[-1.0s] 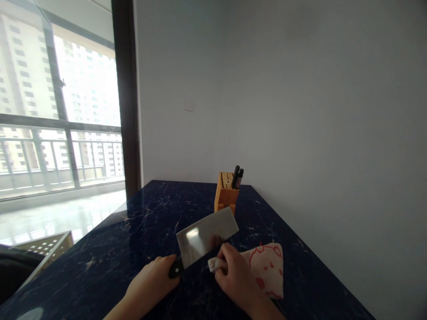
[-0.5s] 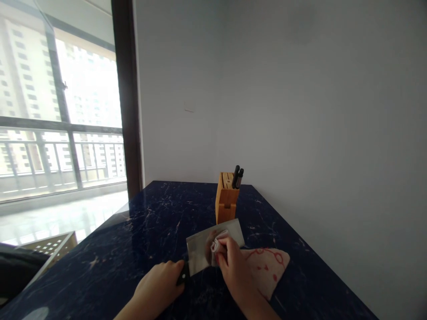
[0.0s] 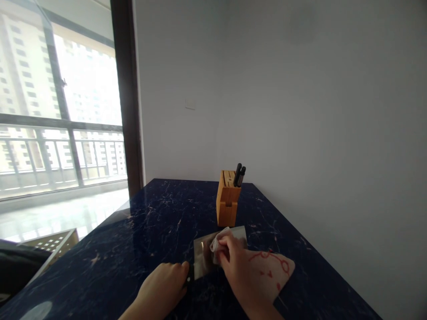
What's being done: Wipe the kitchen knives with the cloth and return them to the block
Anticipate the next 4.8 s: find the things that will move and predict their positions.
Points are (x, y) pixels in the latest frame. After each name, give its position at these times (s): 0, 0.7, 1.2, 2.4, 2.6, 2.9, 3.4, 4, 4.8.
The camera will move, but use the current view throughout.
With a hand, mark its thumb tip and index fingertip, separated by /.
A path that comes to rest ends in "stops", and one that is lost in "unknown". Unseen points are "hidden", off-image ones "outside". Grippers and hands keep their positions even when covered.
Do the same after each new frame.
pink cloth with red pattern: (260, 267) (250, 263) (251, 264) (256, 270) (254, 271) (256, 269) (252, 267) (257, 268) (250, 262)
left hand: (178, 283)/(184, 277) (180, 284)/(185, 277) (181, 284)/(185, 277) (190, 282)/(180, 277) (193, 271)/(181, 278) (191, 270)/(182, 278) (191, 273)/(183, 278) stops
right hand: (223, 251)/(217, 247) (213, 258)/(198, 239) (214, 256)/(199, 241) (216, 260)/(206, 240) (213, 266)/(202, 244) (214, 264)/(202, 248) (213, 265)/(200, 244) (217, 262)/(208, 261) (212, 271)/(204, 267)

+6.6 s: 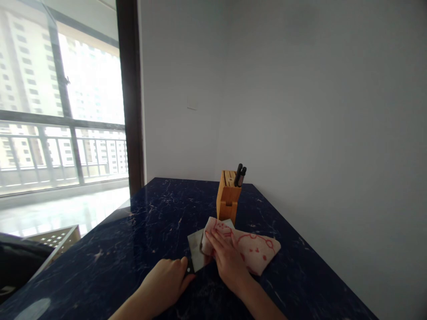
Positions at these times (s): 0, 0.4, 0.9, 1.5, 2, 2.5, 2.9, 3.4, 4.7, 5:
pink cloth with red pattern: (244, 246) (245, 244) (243, 248) (246, 252) (251, 256) (259, 259) (259, 256) (247, 250) (267, 250) (271, 255)
right hand: (216, 253)/(206, 233) (219, 246)/(212, 227) (215, 254)/(205, 234) (217, 264)/(205, 243) (225, 273)/(210, 248) (235, 274)/(215, 253) (232, 267)/(218, 245) (218, 256)/(209, 235) (238, 241)/(233, 224) (243, 248)/(235, 234)

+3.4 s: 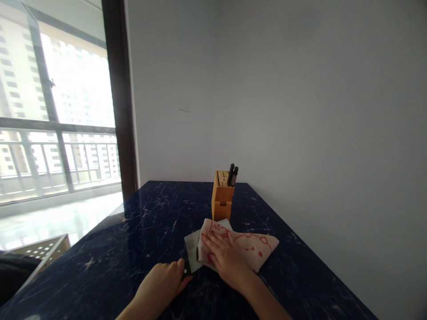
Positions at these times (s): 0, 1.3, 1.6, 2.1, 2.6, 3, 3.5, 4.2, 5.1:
steel cleaver with black handle: (204, 246) (208, 251) (208, 250) (210, 249) stops
pink cloth with red pattern: (241, 247) (261, 247) (264, 251) (267, 257) (251, 271) (248, 268) (241, 264) (243, 267) (249, 277)
right hand: (213, 255)/(203, 235) (233, 239)/(228, 224) (237, 246)/(230, 233) (231, 252)/(225, 253) (203, 260)/(200, 265) (199, 257)/(195, 259) (193, 242)/(190, 245) (197, 235)/(193, 236) (197, 257)/(192, 252)

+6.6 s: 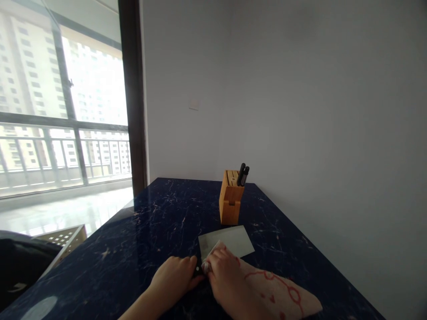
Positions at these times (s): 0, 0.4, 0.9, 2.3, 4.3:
steel cleaver with black handle: (222, 247) (222, 246) (222, 246) (199, 228) (147, 241)
pink cloth with red pattern: (268, 288) (269, 289) (270, 293) (287, 284) hidden
left hand: (201, 275)/(193, 270) (200, 275)/(193, 270) (200, 275)/(193, 271) (190, 251)/(178, 264) (179, 229)/(174, 257)
right hand: (212, 267)/(206, 270) (211, 270)/(205, 272) (211, 271)/(204, 271) (232, 247)/(227, 252) unknown

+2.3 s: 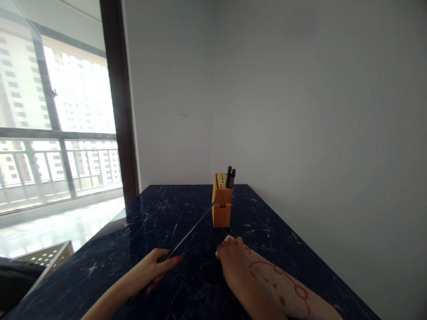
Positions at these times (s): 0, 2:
steel cleaver with black handle: (189, 234) (134, 251)
left hand: (179, 258)/(167, 272) (167, 236)/(163, 265)

